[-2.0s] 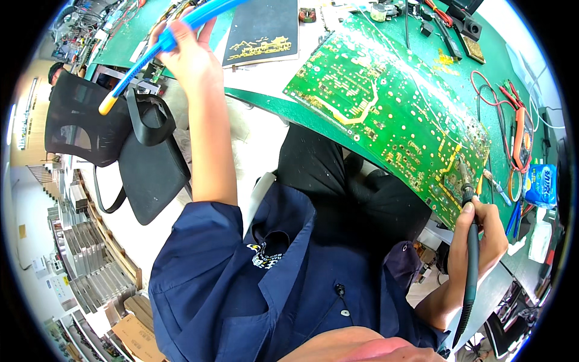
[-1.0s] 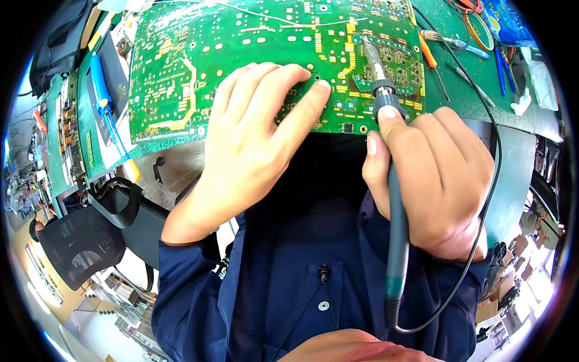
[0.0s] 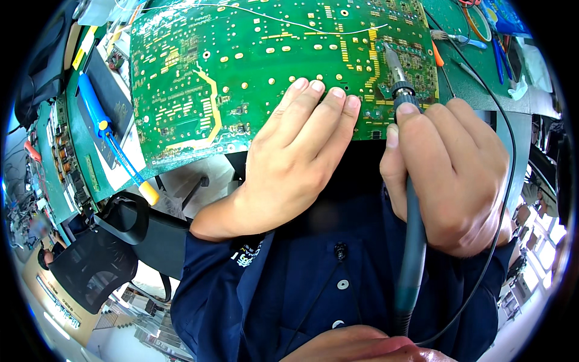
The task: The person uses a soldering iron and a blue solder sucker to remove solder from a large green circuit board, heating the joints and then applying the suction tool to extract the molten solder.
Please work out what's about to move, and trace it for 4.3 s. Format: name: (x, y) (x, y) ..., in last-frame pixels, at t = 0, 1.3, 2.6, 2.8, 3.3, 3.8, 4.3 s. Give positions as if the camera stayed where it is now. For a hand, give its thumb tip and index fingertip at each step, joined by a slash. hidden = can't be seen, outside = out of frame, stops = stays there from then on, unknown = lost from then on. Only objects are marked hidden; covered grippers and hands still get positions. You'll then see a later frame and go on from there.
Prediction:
soldering iron: (410, 145) (444, 127) (429, 122) (427, 122) (426, 124) (424, 128) (413, 122)
left hand: (334, 133)/(350, 101) (330, 126)/(344, 104) (324, 139)/(352, 108) (321, 140)/(350, 109) (323, 140)/(351, 106) (322, 141)/(350, 105) (330, 138)/(351, 103)
right hand: (409, 130)/(410, 109) (448, 155)/(455, 129) (432, 145)/(440, 126) (429, 145)/(437, 124) (426, 145)/(438, 128) (424, 145)/(435, 133) (403, 149)/(401, 139)

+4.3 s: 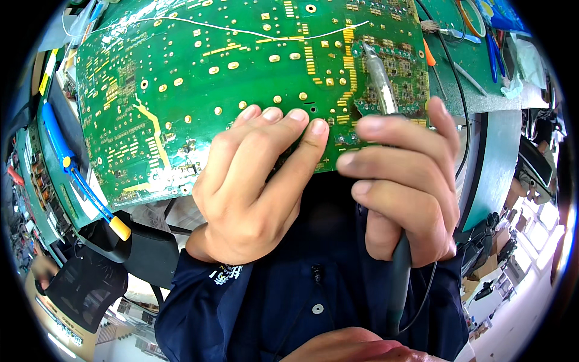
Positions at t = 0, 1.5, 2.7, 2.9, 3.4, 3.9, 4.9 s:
soldering iron: (396, 163) (399, 202) (371, 197) (365, 195) (375, 197) (527, 110) (489, 50)
left hand: (296, 164)/(319, 126) (288, 155)/(320, 123) (287, 144)/(310, 123) (291, 148)/(313, 121) (294, 152)/(317, 124) (285, 147)/(315, 124) (285, 159)/(310, 141)
right hand: (380, 203)/(379, 183) (352, 340)/(348, 258) (300, 316)/(318, 245) (290, 305)/(311, 238) (314, 295)/(327, 234) unknown

